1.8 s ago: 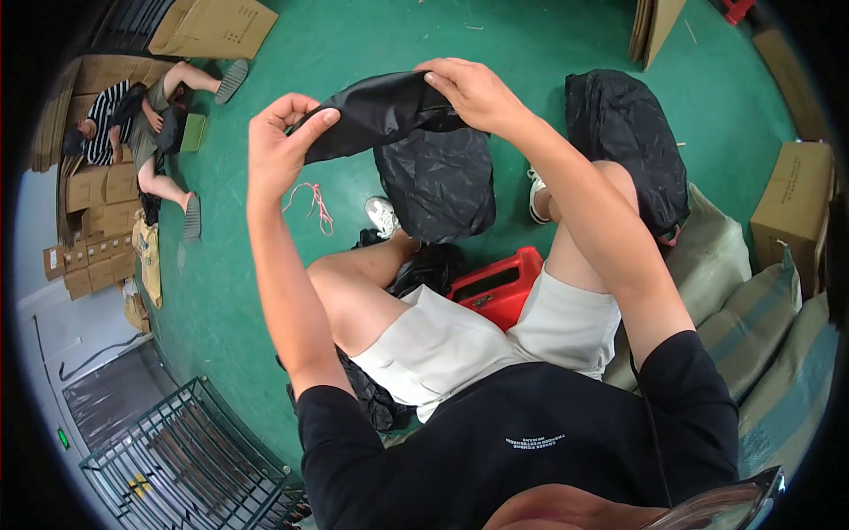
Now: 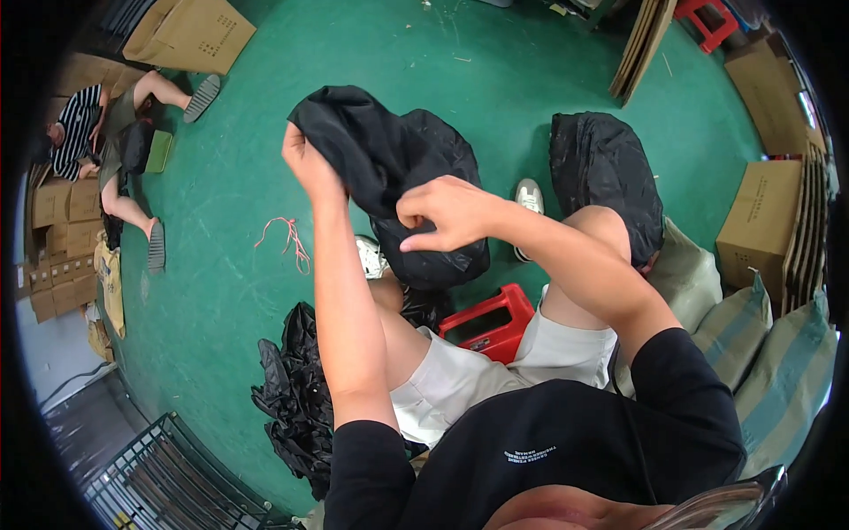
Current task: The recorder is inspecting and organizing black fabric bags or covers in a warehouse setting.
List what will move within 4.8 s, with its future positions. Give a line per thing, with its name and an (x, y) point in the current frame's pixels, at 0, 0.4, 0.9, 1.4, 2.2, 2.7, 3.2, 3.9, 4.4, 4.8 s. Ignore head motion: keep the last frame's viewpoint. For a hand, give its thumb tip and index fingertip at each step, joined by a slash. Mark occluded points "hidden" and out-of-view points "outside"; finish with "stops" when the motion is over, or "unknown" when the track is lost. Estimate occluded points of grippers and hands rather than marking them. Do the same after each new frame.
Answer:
black fabric cover: (365, 146) (402, 176) (437, 143) (451, 108) (437, 168) (459, 152) (454, 141) (429, 127) (426, 101) (445, 122)
left hand: (316, 112)/(325, 112) (354, 133)/(377, 122) (383, 112)/(401, 125) (423, 122)/(410, 112) (336, 140)/(370, 122) (422, 147)/(434, 133) (349, 106)/(384, 110) (328, 106)/(353, 89) (362, 106)/(375, 87) (417, 123)/(408, 97)
right hand: (410, 245)/(425, 222) (459, 114)/(428, 93) (452, 104)/(432, 104) (488, 69)/(455, 67) (488, 87)/(445, 118) (492, 109)/(468, 103) (539, 72)/(507, 76) (525, 79)/(507, 82) (505, 74)/(481, 68) (498, 86)/(476, 85)

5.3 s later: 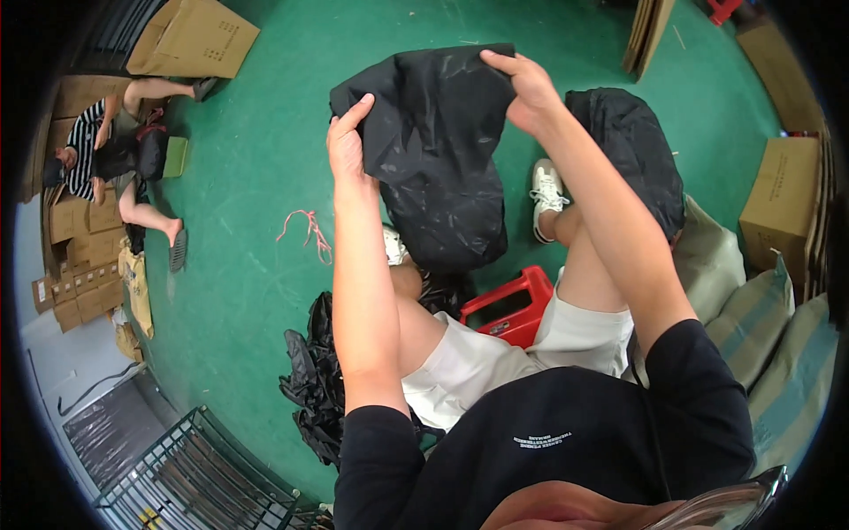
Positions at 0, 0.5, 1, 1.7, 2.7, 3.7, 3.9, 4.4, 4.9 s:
black fabric cover: (427, 113) (432, 115) (408, 67) (427, 164) (437, 184) (444, 191) (429, 189) stops
left hand: (360, 101)/(369, 93) (349, 104)/(362, 96) (317, 61)/(310, 51) (401, 207)/(382, 212) (419, 226)/(418, 235) (448, 251)/(421, 241) (492, 276)/(475, 232) (403, 356)/(399, 329) (427, 320)/(413, 317)
right hand: (478, 58)/(470, 56) (509, 45)/(488, 58) outside (488, 148)/(483, 154) (477, 214)/(488, 220) (484, 213)/(500, 216) (512, 161)/(521, 164) (513, 186)/(516, 176) (596, 153)/(600, 154)

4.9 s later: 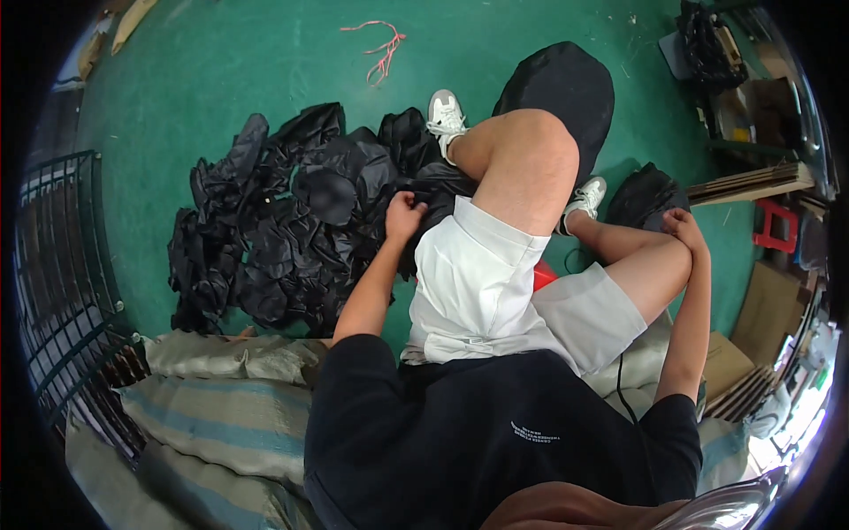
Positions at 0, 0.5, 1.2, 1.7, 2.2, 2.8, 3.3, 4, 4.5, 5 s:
black fabric cover: (431, 196) (407, 195) (380, 181) (644, 38) (663, 100) (628, 55) (656, 69) (647, 66) (630, 61) (627, 63)
left hand: (418, 205)/(406, 192) (388, 196)/(386, 198) (331, 157)/(330, 169) (682, 124)/(670, 114) (634, 77)/(612, 74) (621, 31)/(626, 29) (654, 65)/(655, 55) (632, 18)/(629, 12) (630, 52)/(620, 11) (604, 20)/(608, 4)
right hand: (663, 209)/(662, 213) (667, 206)/(666, 211) (657, 203)/(655, 207) (700, 140)/(667, 105) (676, 90)/(668, 84) (662, 91)/(656, 91) (671, 89)/(680, 73) (693, 92)/(683, 84) (654, 88)/(665, 87) (667, 79)/(666, 84)

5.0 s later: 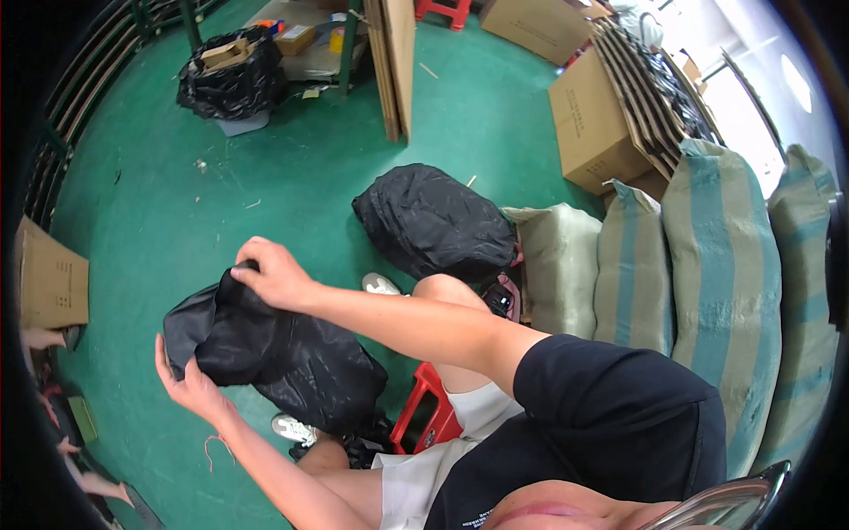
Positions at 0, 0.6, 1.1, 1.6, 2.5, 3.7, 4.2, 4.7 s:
black fabric cover: (228, 331) (250, 327) (251, 360) (252, 287) (271, 277) (246, 315) (198, 279) (275, 317)
left hand: (188, 348)/(169, 334) (194, 363)/(211, 351) (169, 359)/(184, 343) (194, 334)/(207, 308) (241, 315)/(243, 292) (217, 307)/(208, 298) (186, 325)/(188, 325) (271, 354)/(281, 349)
right hand: (237, 272)/(243, 266) (241, 255)/(241, 263) (266, 293)/(234, 312) (330, 173)/(243, 207) (306, 149)/(268, 166) (239, 257)/(235, 249) (218, 264)/(215, 254) (306, 293)/(306, 294)

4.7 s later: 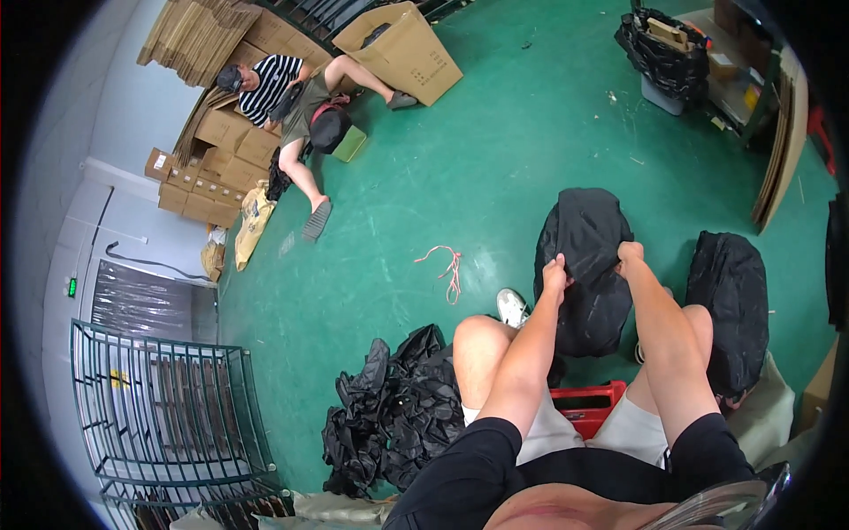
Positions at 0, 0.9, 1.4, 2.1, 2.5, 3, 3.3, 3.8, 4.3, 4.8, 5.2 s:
black fabric cover: (588, 236) (565, 172) (570, 241) (582, 266) (573, 267) (574, 277) stops
black fabric cover: hidden hidden hidden hidden hidden hidden hidden hidden (512, 380) (451, 380) (313, 337)
left hand: (560, 251)/(567, 258) (523, 148)/(507, 135) (532, 264)/(521, 241) (554, 305)/(541, 298) (535, 309)/(526, 307) outside outside (435, 388)/(434, 381) (503, 379)/(490, 376) (413, 392)/(426, 397) (337, 307)/(345, 332)
right hand: (620, 246)/(617, 247) (600, 149)/(597, 151) (600, 252)/(600, 258) (614, 301)/(625, 304) (617, 295)/(618, 298) (646, 222)/(648, 222) (648, 256)/(650, 250) (669, 250)/(668, 249) (711, 259)/(713, 261) (707, 272)/(707, 271) (635, 284)/(633, 274)

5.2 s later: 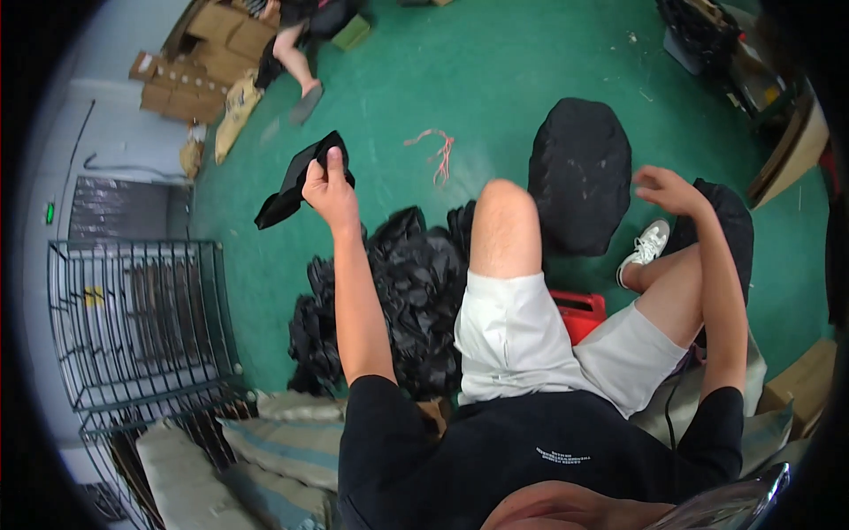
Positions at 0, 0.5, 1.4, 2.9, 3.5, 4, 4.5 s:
black fabric cover: (300, 179) (610, 97) (581, 87) (626, 127) (578, 109) (557, 98) (560, 110)
left hand: (333, 147)/(335, 176) (639, 171)/(606, 144) (529, 65)/(535, 72) (610, 89)/(625, 112) (538, 78)/(566, 77) (517, 68)/(546, 68) (525, 70)/(558, 73)
right hand: (639, 192)/(638, 184) (621, 102)/(604, 96) (627, 95)/(617, 88) (636, 132)/(630, 124) (605, 98)/(594, 96) (580, 122)/(597, 92) (593, 114)/(584, 107)

